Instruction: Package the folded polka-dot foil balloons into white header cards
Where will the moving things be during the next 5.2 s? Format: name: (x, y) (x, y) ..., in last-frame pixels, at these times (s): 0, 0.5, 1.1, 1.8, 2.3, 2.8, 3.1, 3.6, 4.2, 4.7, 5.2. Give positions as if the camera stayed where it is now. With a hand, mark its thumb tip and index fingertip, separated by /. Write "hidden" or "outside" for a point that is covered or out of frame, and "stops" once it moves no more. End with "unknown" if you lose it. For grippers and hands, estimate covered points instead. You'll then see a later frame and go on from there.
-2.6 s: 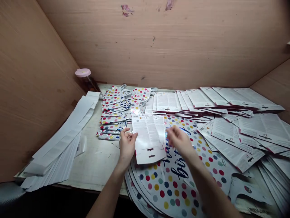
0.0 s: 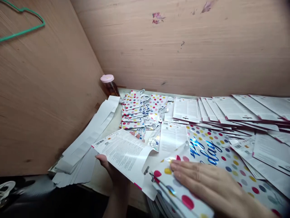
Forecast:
white header card: (126, 159) (142, 160) (176, 176) (190, 181) (189, 180) (191, 182) (194, 188) (195, 195) (193, 185) (201, 142) (189, 109)
white header card: (174, 139) (174, 139) (174, 139) (174, 139) (174, 139) (174, 139) (174, 139) (174, 139) (174, 139) (174, 139) (178, 147)
folded polka-dot foil balloon: (179, 185) (191, 200) hidden hidden hidden hidden hidden hidden hidden hidden hidden
left hand: (96, 154)/(119, 133) (131, 162)/(151, 141) (175, 168)/(165, 150) (214, 202)/(221, 186) (211, 201)/(221, 187) (212, 202)/(221, 187) (212, 216)/outside outside (190, 214)/(183, 200) (183, 169)/(174, 159) (164, 145)/(159, 144)
right hand: (196, 186)/(178, 176) outside/(178, 195) outside (230, 204)/(225, 201) (227, 207)/(224, 208) outside outside outside outside (231, 174)/(224, 171) unknown

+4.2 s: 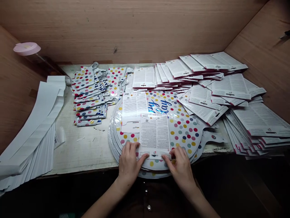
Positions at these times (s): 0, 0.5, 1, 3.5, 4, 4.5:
white header card: (155, 136) (156, 103) (146, 76) stops
white header card: (135, 109) (135, 109) (133, 110) hidden (66, 124) (75, 124)
folded polka-dot foil balloon: hidden hidden (113, 73) (118, 78) (118, 113) (123, 136)
left hand: (147, 153)/(141, 147) (136, 125)/(131, 121) (123, 114)/(119, 114) unknown
right hand: (165, 154)/(169, 156) (165, 115)/(165, 115) unknown

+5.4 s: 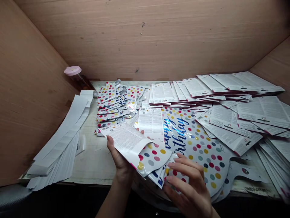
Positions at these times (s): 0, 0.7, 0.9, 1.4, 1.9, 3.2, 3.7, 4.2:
white header card: (127, 144) (126, 147) (126, 144) (124, 146) (138, 155) (153, 158) (154, 160) (155, 160)
folded polka-dot foil balloon: (152, 163) (149, 163) (147, 158) (147, 159) hidden hidden hidden hidden
folded polka-dot foil balloon: hidden hidden (173, 169) (178, 146) stops
left hand: (110, 136)/(128, 126) (109, 133)/(125, 124) (106, 133)/(124, 123) (105, 135)/(127, 123) (120, 143)/(138, 132) (158, 203)/(159, 165) unknown
right hand: (169, 180)/(167, 179) (164, 162)/(150, 156) (177, 164)/(163, 156) (186, 167)/(176, 150) (149, 174)/(138, 162) (168, 173)/(166, 174) (168, 173)/(165, 171) (172, 184)/(171, 188)

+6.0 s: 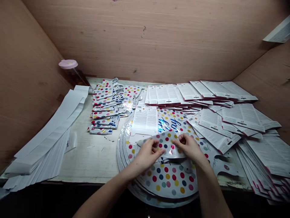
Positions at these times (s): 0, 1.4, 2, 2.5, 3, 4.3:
white header card: (145, 121) (145, 121) (145, 121) (141, 120) (148, 128) (126, 145)
folded polka-dot foil balloon: (165, 145) (168, 180) (166, 167) (170, 163) (152, 164) (152, 184)
left hand: (164, 149)/(160, 144) (149, 156)/(154, 153) (149, 142)/(144, 135) (132, 128)/(127, 125) (148, 157)/(137, 145) (122, 162)/(142, 138)

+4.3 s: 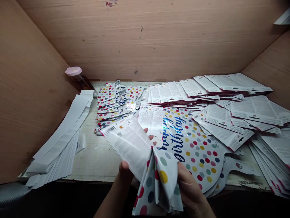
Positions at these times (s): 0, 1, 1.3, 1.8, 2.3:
white header card: (129, 144) (133, 144) (131, 145) (133, 142) (140, 143)
folded polka-dot foil balloon: (158, 182) (156, 178) (156, 178) (151, 186) (151, 187)
left hand: (126, 161)/(146, 137) (122, 142)/(136, 126) (121, 145)/(134, 127) (120, 144)/(137, 126) (125, 142)/(147, 128)
right hand: (170, 163)/(161, 156) (160, 185)/(147, 175) (161, 183)/(151, 161) (154, 181)/(142, 163) (150, 183)/(137, 168)

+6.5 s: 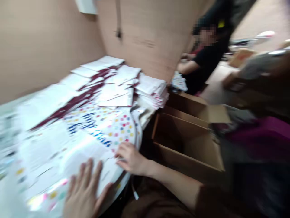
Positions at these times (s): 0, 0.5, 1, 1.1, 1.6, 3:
white header card: (88, 160) (84, 166) (83, 166) (83, 167) (83, 168) (84, 169)
left hand: (105, 183)/(100, 165) (108, 186)/(88, 165) (107, 186)/(89, 165) (107, 186)/(89, 164) (109, 188)/(89, 165) (108, 189)/(89, 165)
right hand: (112, 166)/(113, 160) (108, 166)/(104, 165) (101, 163)/(101, 165) stops

